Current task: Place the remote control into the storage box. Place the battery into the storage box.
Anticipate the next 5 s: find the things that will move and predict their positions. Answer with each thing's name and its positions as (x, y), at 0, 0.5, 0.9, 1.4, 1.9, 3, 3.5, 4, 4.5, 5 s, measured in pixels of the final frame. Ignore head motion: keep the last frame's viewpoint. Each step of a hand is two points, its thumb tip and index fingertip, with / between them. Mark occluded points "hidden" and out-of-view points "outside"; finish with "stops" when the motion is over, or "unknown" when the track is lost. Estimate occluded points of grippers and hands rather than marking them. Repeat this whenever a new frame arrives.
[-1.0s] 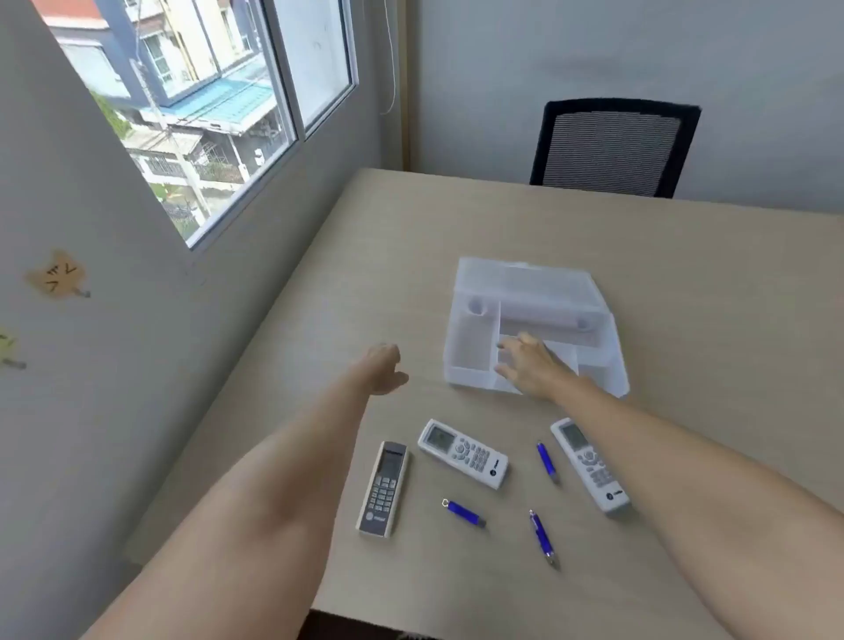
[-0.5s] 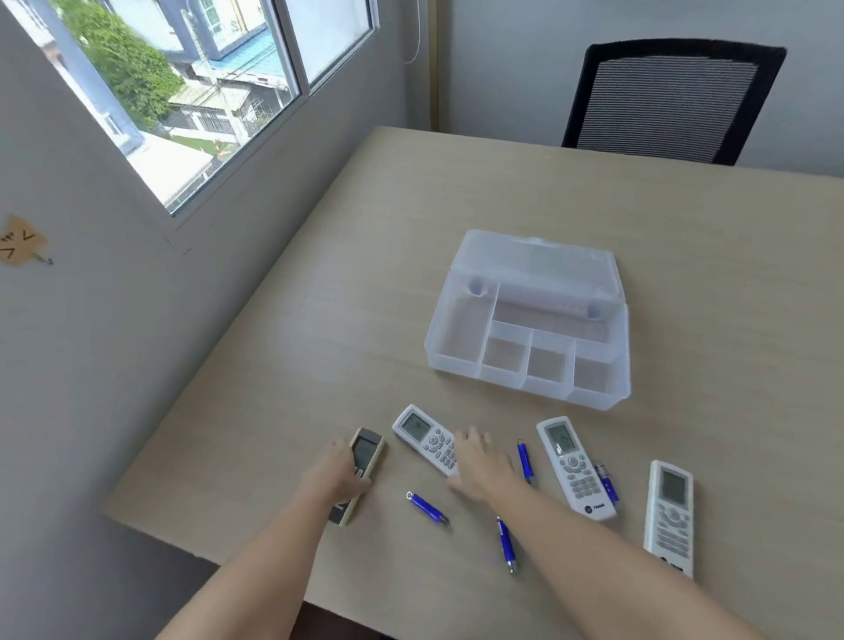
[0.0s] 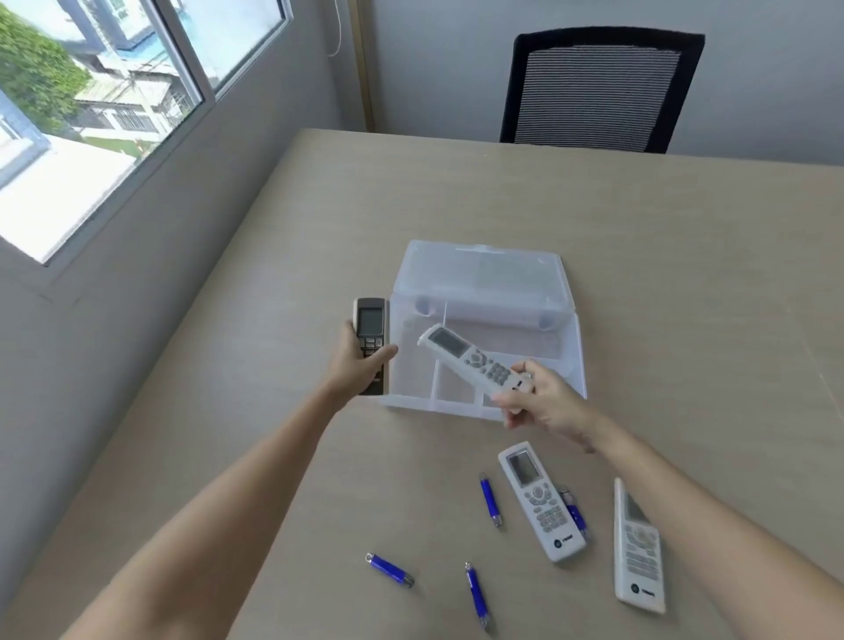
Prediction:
dark-faced remote control: (371, 346) (421, 362) stops
white remote control: (473, 363) (487, 332) (484, 344) (489, 347) (489, 347) hidden hidden hidden hidden hidden
white remote control: (542, 501) (542, 501) (542, 501) (547, 513) (560, 472) (484, 340) hidden hidden hidden hidden
white remote control: (640, 546) (640, 546) (640, 546) (637, 541) (636, 540) (523, 326) (482, 336) stops
blue battery: (491, 500) (491, 500) (491, 500) (491, 500) (491, 500) (491, 500) (491, 500) (491, 500) (525, 400) (537, 406)
blue battery: (574, 512) (574, 512) (574, 512) (574, 512) (574, 512) (574, 512) (574, 512) (574, 512) (612, 437) (563, 405)
left hand: (393, 348)/(370, 338) (424, 359)/(412, 357) (412, 373)/(397, 359) (526, 485)/(560, 466) (549, 493)/(557, 446) (420, 306)/(417, 288) (397, 324)/(399, 309) (479, 475)/(501, 476) (523, 414)/(528, 387) (530, 389)/(530, 386)
right hand: (492, 401)/(499, 383) (514, 352)/(505, 330) (508, 344)/(505, 332) (640, 494)/(651, 482) (617, 559)/(656, 550) (544, 353)/(528, 321) (491, 337)/(480, 322) (613, 432)/(608, 424) (620, 433)/(628, 424) (568, 388)/(571, 389)

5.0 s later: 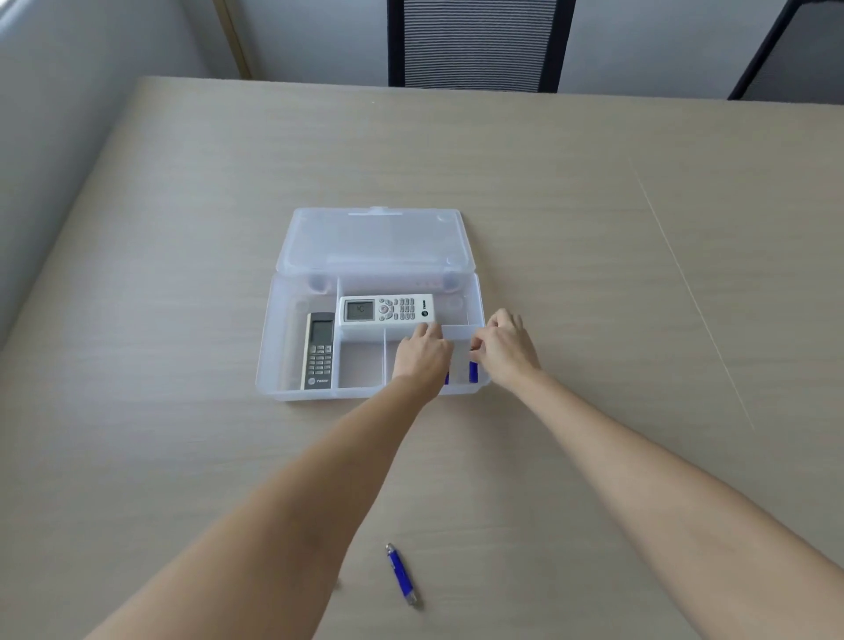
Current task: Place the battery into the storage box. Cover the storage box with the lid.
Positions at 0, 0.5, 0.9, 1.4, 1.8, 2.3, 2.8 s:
blue battery: (473, 368) (449, 367) stops
blue battery: (310, 575) (313, 577) (362, 455) (452, 363) (459, 358) stops
blue battery: (401, 574) (401, 574) (446, 465) (478, 351) (471, 367) stops
clear plastic storage box lid: (376, 241) (376, 241) (376, 241) (376, 241) (376, 241) (379, 236) (382, 265)
left hand: (439, 357)/(439, 354) (303, 590)/(319, 537) (361, 469)/(361, 451) (443, 343)/(448, 345) (414, 333)/(416, 311) (281, 331)/(276, 319) (243, 314)/(278, 316)
right hand: (475, 351)/(479, 351) (392, 536)/(408, 510) (449, 471)/(445, 460) (475, 344)/(483, 344) (467, 306)/(470, 308) (470, 274)/(467, 258) (531, 215)/(476, 241)

